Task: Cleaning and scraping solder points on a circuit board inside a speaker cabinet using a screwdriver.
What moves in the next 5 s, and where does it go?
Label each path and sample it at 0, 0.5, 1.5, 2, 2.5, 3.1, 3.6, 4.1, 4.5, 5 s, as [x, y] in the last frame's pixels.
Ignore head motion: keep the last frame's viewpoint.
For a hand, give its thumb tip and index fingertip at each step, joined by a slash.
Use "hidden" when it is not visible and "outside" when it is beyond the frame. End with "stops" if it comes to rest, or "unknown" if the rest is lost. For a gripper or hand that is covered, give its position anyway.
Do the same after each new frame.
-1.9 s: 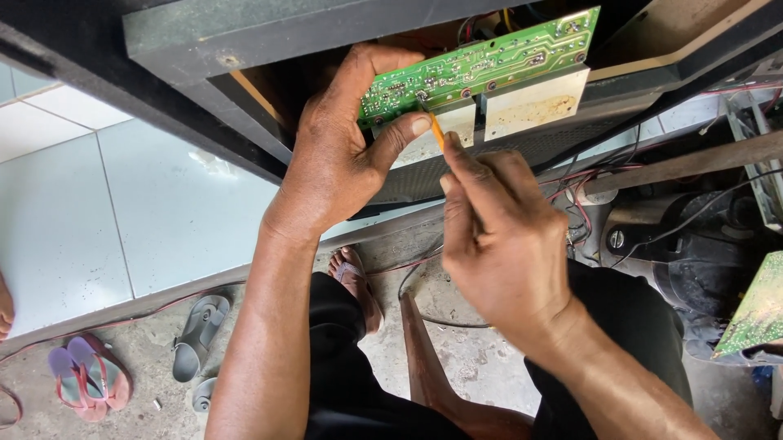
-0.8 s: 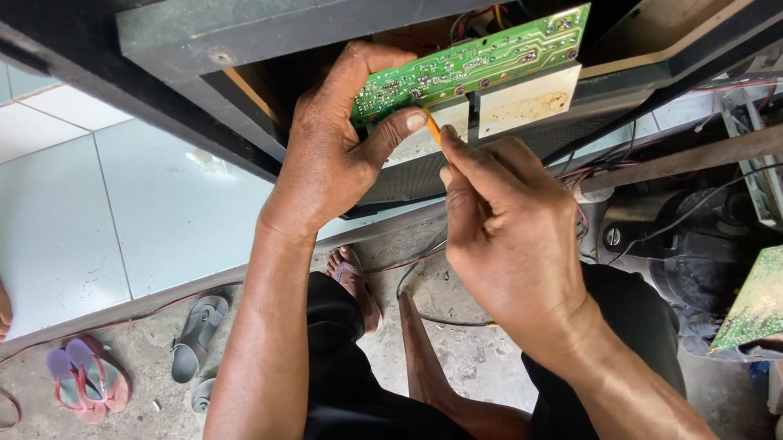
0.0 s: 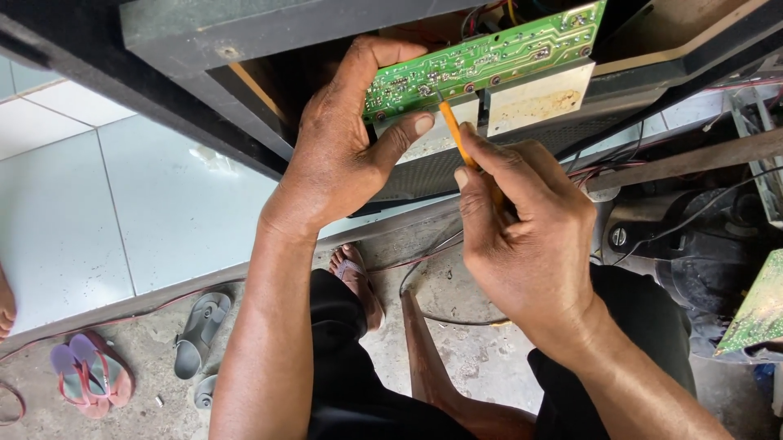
orange and white screwdriver: [469, 159] [463, 155] [483, 201] [553, 221] [510, 206] [523, 184] [493, 194] [473, 205] stops
left hand: [430, 111]/[420, 59] [428, 110]/[421, 58] [425, 127]/[419, 50] [399, 110]/[415, 50] [392, 93]/[406, 42] [396, 93]/[371, 14] [394, 95]/[386, 37] [407, 99]/[403, 41] [417, 111]/[410, 58] [418, 104]/[415, 50]
right hand: [467, 170]/[463, 131] [467, 164]/[455, 127] [474, 181]/[452, 171] [501, 195]/[521, 147] [467, 173]/[465, 150] [473, 138]/[478, 132] [446, 146]/[452, 147] [437, 150]/[438, 150] stops

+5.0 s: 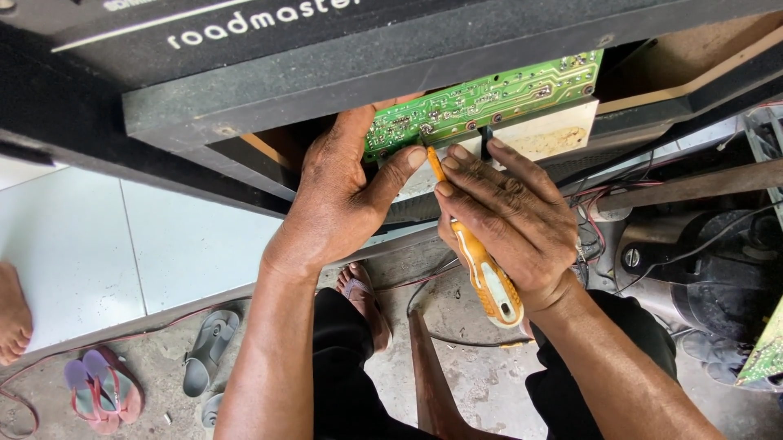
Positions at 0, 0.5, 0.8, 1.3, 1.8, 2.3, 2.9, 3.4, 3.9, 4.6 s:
left hand: [417, 150]/[414, 98] [418, 152]/[411, 101] [416, 150]/[411, 101] [418, 152]/[411, 102] [417, 154]/[409, 106] [416, 149]/[406, 101] [417, 151]/[406, 103] [416, 149]/[408, 95] [416, 149]/[408, 98] [417, 151]/[402, 111]

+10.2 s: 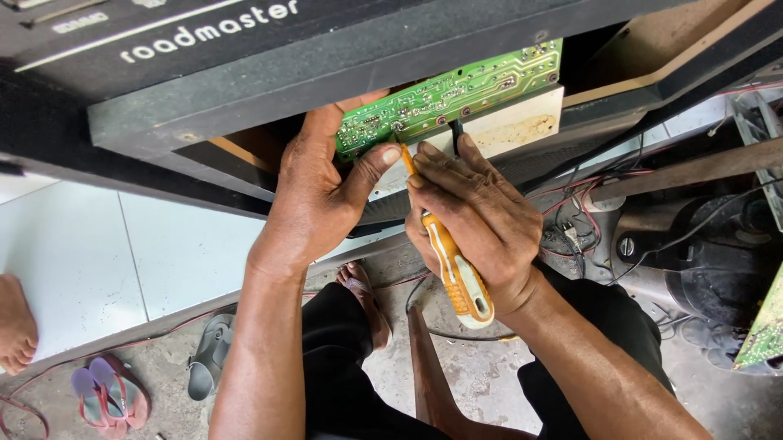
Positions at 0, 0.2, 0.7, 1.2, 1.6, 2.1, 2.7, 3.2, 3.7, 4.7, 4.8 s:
orange and white screwdriver: [442, 246] [452, 249] [460, 238] [461, 201] [430, 196] [427, 192] [422, 193] [425, 186] [431, 181] [451, 205] [451, 205]
left hand: [390, 149]/[378, 99] [395, 154]/[382, 96] [387, 150]/[387, 97] [382, 135]/[386, 100] [396, 156]/[385, 100] [396, 153]/[384, 101] stops
right hand: [410, 187]/[411, 190] [410, 191]/[412, 196] [452, 220]/[426, 195] [456, 219]/[465, 186] [432, 210]/[427, 168] [429, 201]/[418, 161] [421, 205]/[408, 168] [429, 198]/[411, 157] [439, 192]/[419, 158] stops

